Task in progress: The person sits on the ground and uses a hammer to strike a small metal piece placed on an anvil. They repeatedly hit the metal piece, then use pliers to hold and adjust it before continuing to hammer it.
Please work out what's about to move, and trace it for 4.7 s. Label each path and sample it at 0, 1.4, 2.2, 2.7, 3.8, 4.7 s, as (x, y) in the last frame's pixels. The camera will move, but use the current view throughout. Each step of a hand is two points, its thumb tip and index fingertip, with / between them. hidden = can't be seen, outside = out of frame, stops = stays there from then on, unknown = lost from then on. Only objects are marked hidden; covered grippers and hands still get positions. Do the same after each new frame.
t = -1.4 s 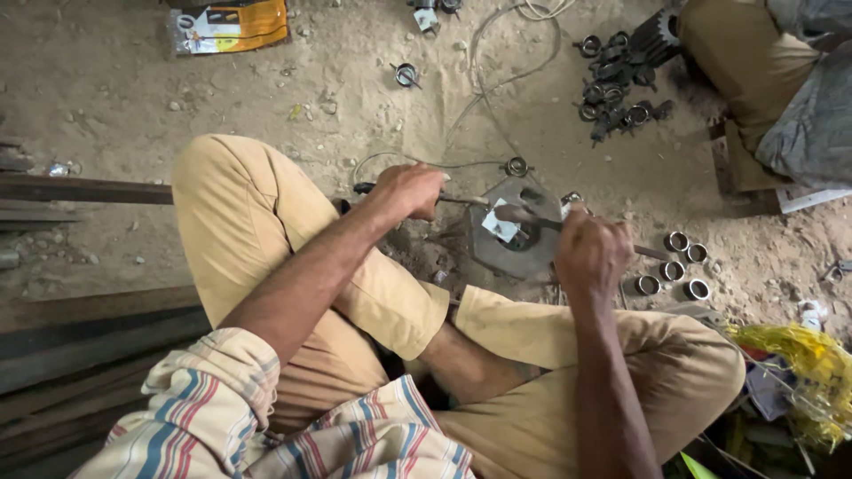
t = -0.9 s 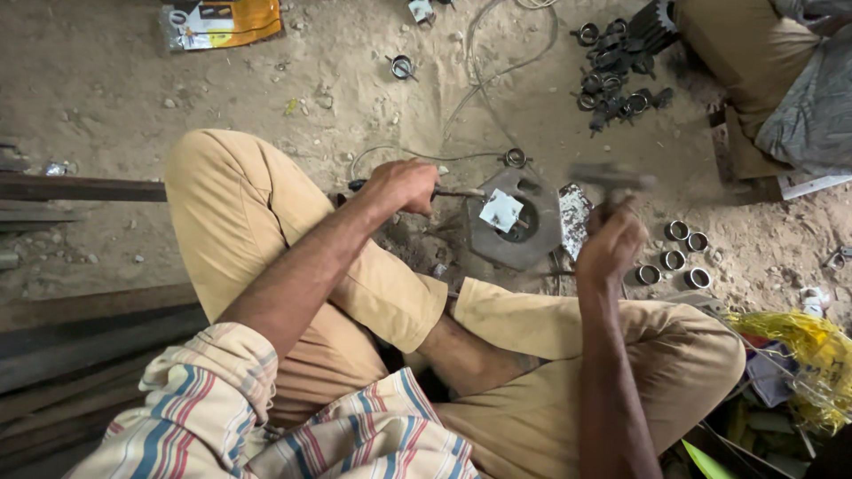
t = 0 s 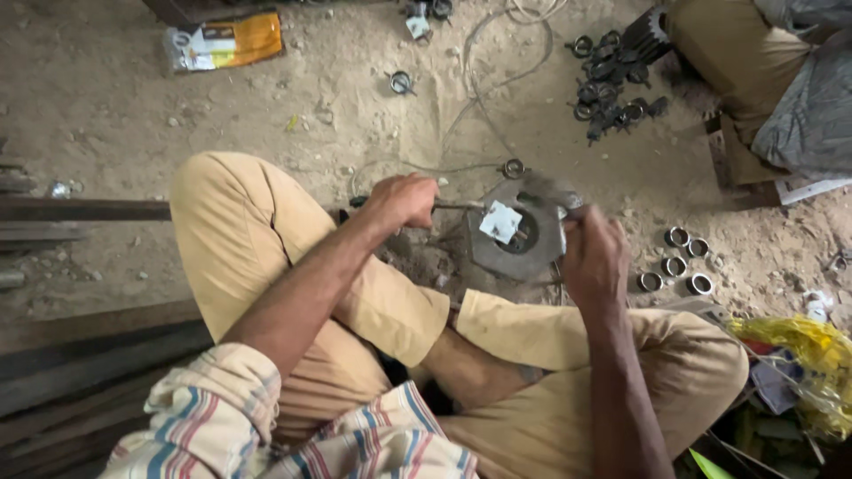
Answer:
hammer with metal handle: (575, 229) (586, 231) (557, 241) (556, 244) (592, 217) (592, 234)
black-handled pliers: (418, 204) (434, 186) (411, 194) (424, 210) (420, 190) (415, 128)
metal ring clamp with square plate: (501, 222) (492, 199) (477, 198) (490, 209) (431, 142) hidden
left hand: (425, 218)/(425, 205) (437, 204)/(422, 196) (435, 207)/(422, 211) (443, 217)/(431, 210) (432, 176)/(430, 181) (428, 122)/(437, 123)
right hand: (568, 219)/(570, 221) (576, 218)/(590, 227) (543, 238)/(549, 234) (539, 240)/(547, 235) (587, 217)/(590, 232) (596, 222)/(590, 229)

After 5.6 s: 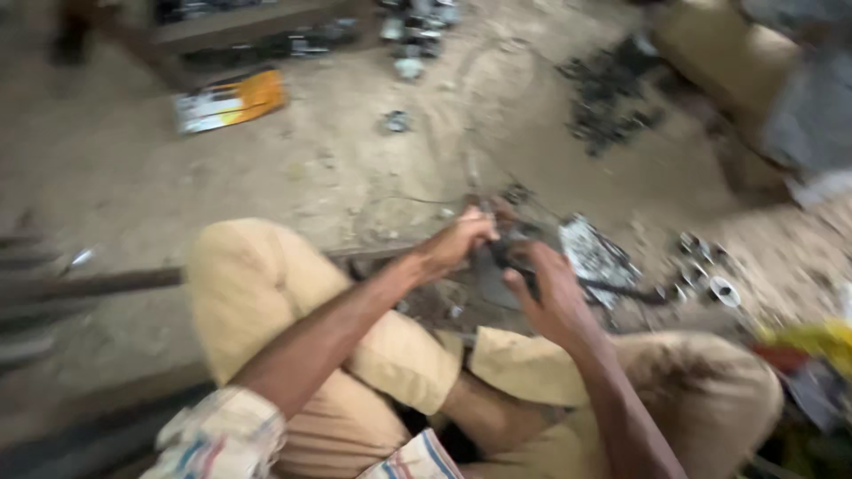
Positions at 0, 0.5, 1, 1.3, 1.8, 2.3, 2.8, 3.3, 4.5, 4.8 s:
black-handled pliers: (487, 229) (576, 184) (632, 221) (598, 229) (564, 212) (561, 209) (563, 204) (559, 201) (636, 182) (620, 217)
metal ring clamp: (516, 194) (516, 194) (516, 194) (516, 194) (516, 194) (516, 194) (516, 194) (528, 190) (608, 116) (589, 129)
left hand: (491, 228)/(494, 225) (515, 233)/(518, 182) (487, 274)/(502, 215) (492, 273)/(507, 213) (502, 266)/(515, 210) (503, 263)/(517, 208) (507, 263)/(521, 209) (507, 264)/(520, 211) (490, 250)/(487, 205) (507, 226)/(498, 204)
right hand: (507, 278)/(513, 255) (598, 239)/(570, 233) (636, 223)/(625, 235) (609, 222)/(590, 232) (574, 208)/(560, 217) (575, 207)/(563, 214) (573, 199)/(560, 209) (566, 198)/(557, 206) (661, 208)/(643, 224) (622, 263)/(624, 269)

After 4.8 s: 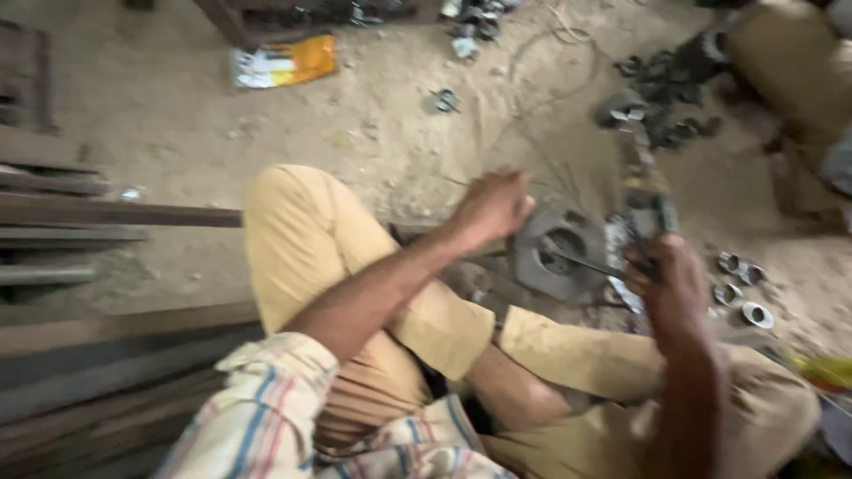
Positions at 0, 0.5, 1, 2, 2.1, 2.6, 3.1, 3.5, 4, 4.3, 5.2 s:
black-handled pliers: (646, 200) (593, 202) (576, 205) (537, 217) (536, 218) (528, 223) (527, 226) (519, 227) (551, 221) (584, 195) (598, 217)
metal ring clamp: (620, 112) (563, 130) (546, 139) (472, 151) (473, 152) (461, 158) (455, 160) (450, 162) (432, 152) (439, 152) (436, 189)
left hand: (528, 202)/(520, 180) (494, 209)/(487, 201) (498, 211)/(495, 194) (469, 139)/(474, 143) (471, 140)/(478, 146) (461, 136)/(474, 144) (450, 138)/(473, 147) (449, 140)/(470, 143) (439, 133)/(458, 139) (449, 129)/(469, 137) (460, 155)/(472, 172)
right hand: (642, 244)/(642, 251) (619, 233)/(604, 250) (604, 237)/(584, 250) (559, 249)/(537, 264) (560, 249)/(537, 266) (553, 257)/(532, 273) (549, 259)/(534, 271) (545, 263)/(535, 250) (576, 256)/(541, 259) (612, 242)/(584, 246) (599, 224)/(602, 223)

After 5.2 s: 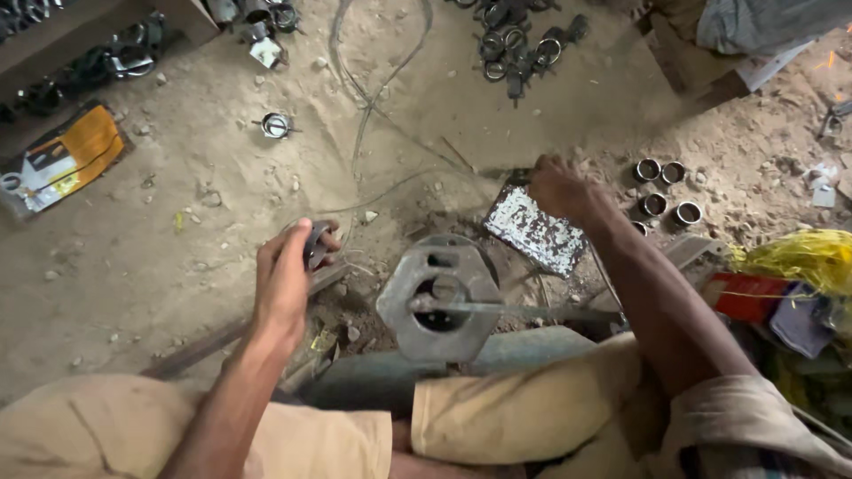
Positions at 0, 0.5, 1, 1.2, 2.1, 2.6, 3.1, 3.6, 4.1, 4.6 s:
black-handled pliers: (527, 178) (520, 186) (516, 186) (516, 178) (529, 152) (506, 178) (394, 464) (377, 406) (389, 403) (382, 416)
metal ring clamp: (317, 245) (327, 247) (327, 258) (327, 257) (342, 246) (322, 266) (347, 305) (312, 264) (319, 265) (324, 266)
thin metal pin: (457, 153) (457, 153) (457, 153) (457, 153) (472, 138) (425, 191) (333, 297) (273, 239) (294, 241) (296, 242)
left hand: (303, 225)/(331, 234) (317, 231)/(342, 237) (317, 241)/(342, 254) (318, 240)/(343, 261) (331, 227)/(352, 248) (299, 233)/(326, 252) (309, 269)/(359, 280) (275, 239)/(315, 253) (282, 240)/(318, 254) (288, 242)/(323, 253)
right hand: (530, 187)/(534, 182) (525, 200)/(526, 189) (520, 210)/(522, 196) (519, 199)/(523, 188) (532, 170)/(534, 164) (558, 201)/(562, 178) (495, 426)/(484, 399) (479, 384)/(472, 350) (455, 397)/(463, 360) (447, 397)/(464, 371)

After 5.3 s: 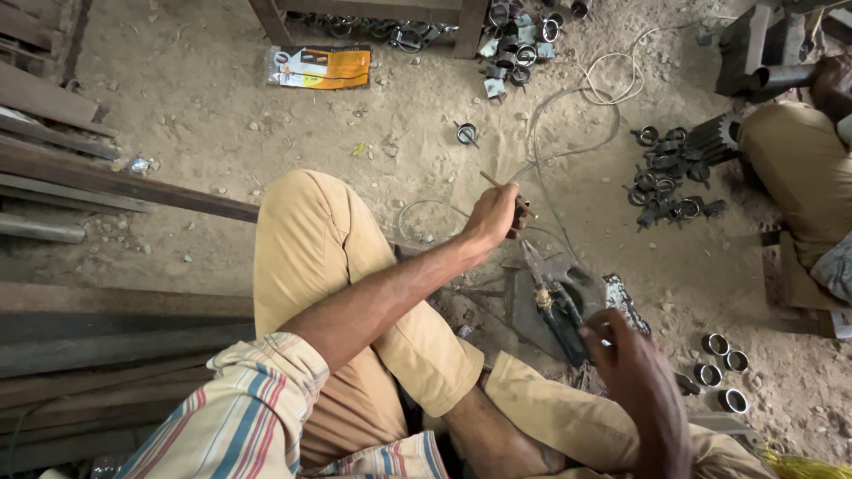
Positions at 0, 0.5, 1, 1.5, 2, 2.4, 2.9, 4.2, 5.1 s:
metal ring clamp: (516, 216) (556, 279) (565, 293) (559, 260) (557, 273) (557, 289) (571, 275) (578, 283) (573, 288)
thin metal pin: (503, 189) (538, 237) (576, 290) (656, 309) (592, 278) (589, 283) hidden hidden hidden
left hand: (513, 186)/(522, 210) (563, 287)/(536, 289) (555, 308)/(528, 302) (576, 257)/(559, 268) (568, 252)/(565, 271) (576, 279)/(575, 297) (570, 256)/(583, 257) (582, 268)/(577, 277) (588, 265)/(592, 293)
right hand: (586, 333)/(593, 324) (597, 303)/(597, 278) (567, 302)/(574, 293) (682, 305)/(673, 297) (576, 305)/(599, 279) (570, 302)/(589, 289) (562, 301)/(578, 276) (570, 305)/(573, 293) (601, 294)/(586, 301)

